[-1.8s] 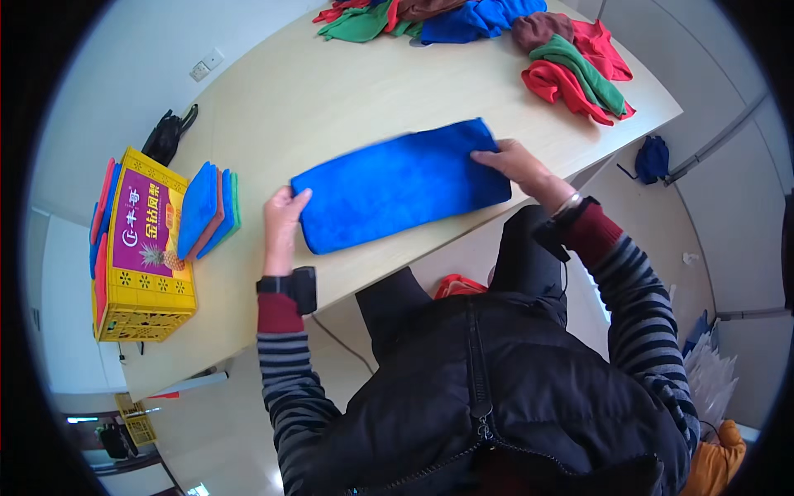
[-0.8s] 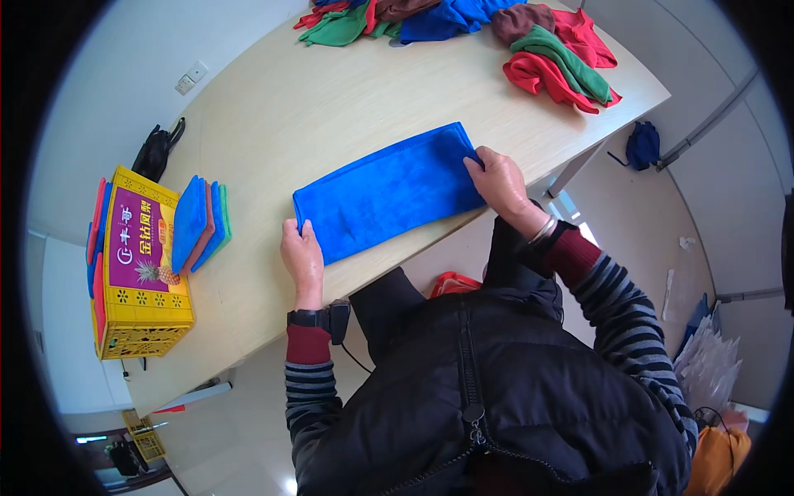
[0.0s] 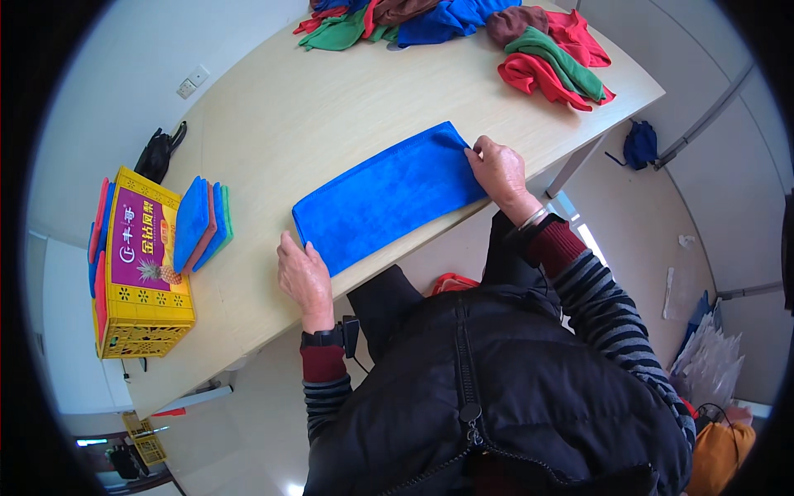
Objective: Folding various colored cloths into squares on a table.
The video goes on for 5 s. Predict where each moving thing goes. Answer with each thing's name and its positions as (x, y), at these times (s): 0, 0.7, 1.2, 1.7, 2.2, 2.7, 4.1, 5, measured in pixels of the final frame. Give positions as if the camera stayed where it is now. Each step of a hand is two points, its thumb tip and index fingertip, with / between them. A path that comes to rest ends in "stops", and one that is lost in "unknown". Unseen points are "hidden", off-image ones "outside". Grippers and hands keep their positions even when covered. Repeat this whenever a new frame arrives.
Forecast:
left hand: (306, 242)/(291, 236) (359, 227)/(340, 203) (344, 227)/(321, 207) (369, 230)/(353, 205) (320, 235)/(298, 216) (348, 210)/(329, 188) (333, 241)/(312, 222) (341, 254)/(320, 234)
right hand: (468, 151)/(479, 151) (410, 195)/(412, 159) (427, 166)/(432, 132) (411, 200)/(404, 172) (430, 167)/(425, 138) (415, 162)/(414, 133) (441, 174)/(441, 140) (435, 184)/(434, 149)

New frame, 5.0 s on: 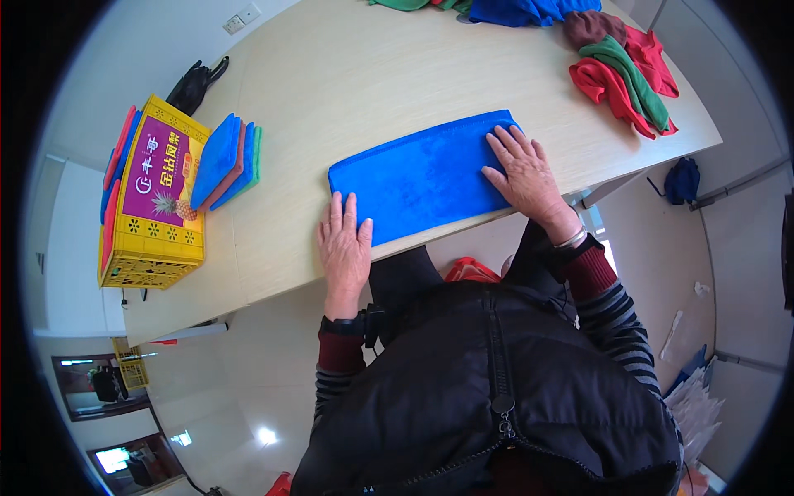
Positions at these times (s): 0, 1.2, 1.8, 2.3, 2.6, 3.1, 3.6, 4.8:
blue cloth: (429, 179) (431, 178) (435, 49) (405, 25) (408, 16) (406, 5) outside (410, 6)
left hand: (370, 220)/(351, 195) (369, 202)/(343, 179) (377, 73)/(364, 59) (348, 33)/(348, 18) (355, 23)/(351, 10) (395, 21)/(386, 9) (413, 37)/(422, 14) (360, 25)/(357, 26)
right hand: (484, 169)/(490, 133) (503, 148)/(509, 118) (481, 43)/(487, 28) (456, 39)/(463, 21) (454, 31)/(456, 11) (449, 20)/(452, 6) (452, 17)/(445, 4) (469, 14)/(474, 22)

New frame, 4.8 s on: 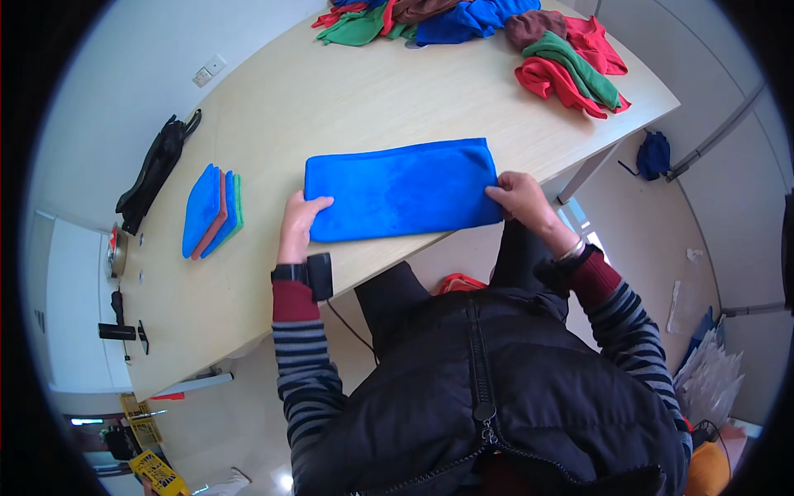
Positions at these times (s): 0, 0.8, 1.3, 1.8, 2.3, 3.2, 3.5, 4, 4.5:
blue cloth: (402, 191) (378, 220) (384, 212) (412, 192) (415, 188) (419, 181) (421, 181) (420, 178) (419, 185)
left hand: (331, 199)/(326, 191) (300, 251)/(305, 241) (306, 192)/(313, 184) (424, 143)/(419, 155) (352, 163)/(346, 166) (370, 172)/(366, 171) (374, 173)/(361, 167) (442, 242)/(455, 221) (440, 258)/(445, 242)
right hand: (484, 189)/(488, 194) (329, 198)/(337, 164) (346, 180)/(351, 159) (463, 148)/(442, 150) (431, 167)/(439, 152) (452, 148)/(452, 142) stops

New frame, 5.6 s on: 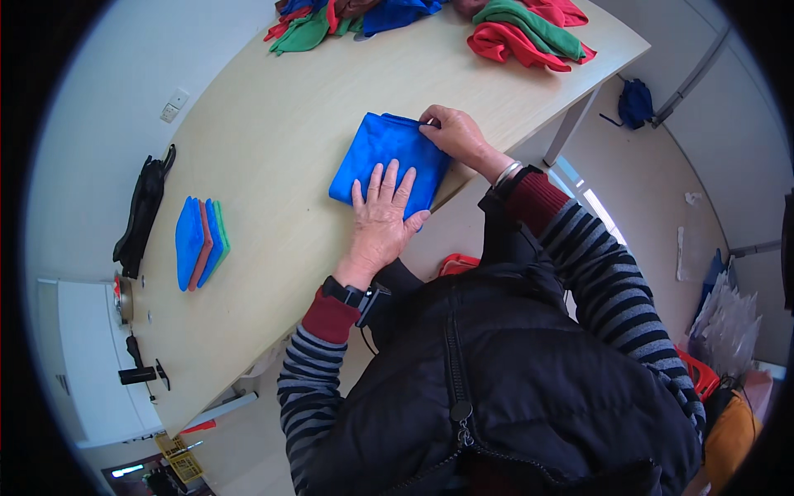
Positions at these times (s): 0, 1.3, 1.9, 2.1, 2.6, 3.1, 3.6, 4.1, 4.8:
blue cloth: (390, 167) (405, 177) (388, 177) stops
left hand: (422, 209)/(409, 170) (395, 162)/(380, 134) (404, 164)/(393, 133) (420, 163)/(415, 134) (419, 163)/(414, 133) (417, 167)/(410, 137) (376, 170)/(361, 148) (366, 184)/(345, 166) (374, 162)/(363, 139)
right hand: (422, 126)/(423, 119) (394, 171)/(383, 141) (466, 154)/(464, 133) (463, 210)/(448, 199) (429, 240)/(406, 230) (464, 251)/(444, 248) (384, 181)/(377, 150) (385, 175)/(389, 136) (391, 155)/(388, 126)

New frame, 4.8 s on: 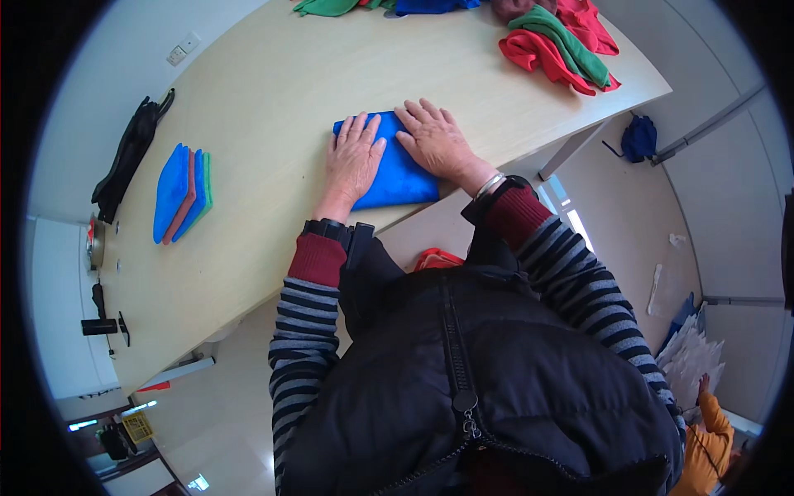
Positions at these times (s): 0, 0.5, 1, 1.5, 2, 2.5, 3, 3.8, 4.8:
left hand: (381, 142)/(375, 116) (373, 159)/(361, 135) (354, 167)/(336, 146) (374, 189)/(356, 160) (369, 206)/(359, 171) (355, 177)/(341, 153) unknown
right hand: (401, 138)/(403, 109) (389, 158)/(388, 127) (419, 147)/(420, 115) (380, 166)/(378, 134) (393, 143)/(399, 112) (349, 168)/(351, 135) (368, 150)/(371, 118) (348, 193)/(340, 156) (358, 165)/(355, 129)

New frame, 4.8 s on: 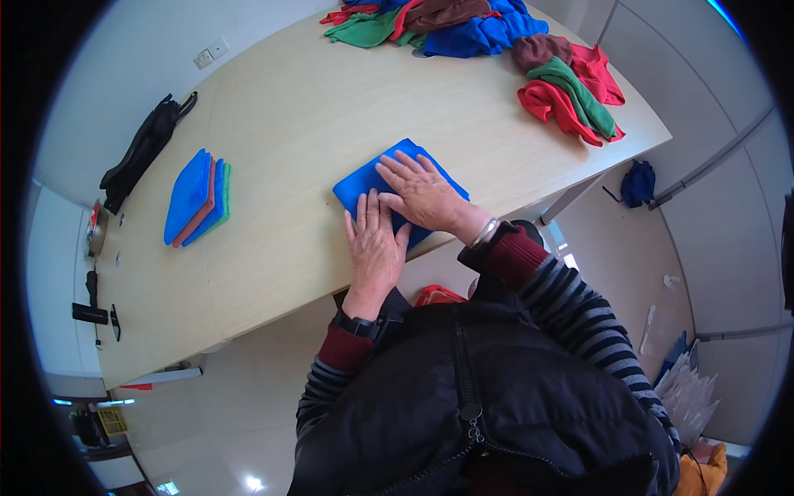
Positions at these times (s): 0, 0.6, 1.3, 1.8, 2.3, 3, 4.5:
blue cloth: (402, 198) (402, 198) (402, 198) (402, 198) (402, 198) (404, 198) (414, 187)
left hand: (406, 224)/(382, 194) (409, 244)/(385, 209) (397, 213)/(370, 183) (391, 220)/(366, 190) (392, 230)/(374, 198) (402, 214)/(375, 185) (413, 185)/(391, 157)
right hand: (389, 193)/(388, 158) (399, 179)/(401, 149) (402, 180)/(402, 152) (424, 173)/(427, 142) (395, 204)/(391, 173) (394, 187)/(391, 156) (417, 182)/(426, 150)

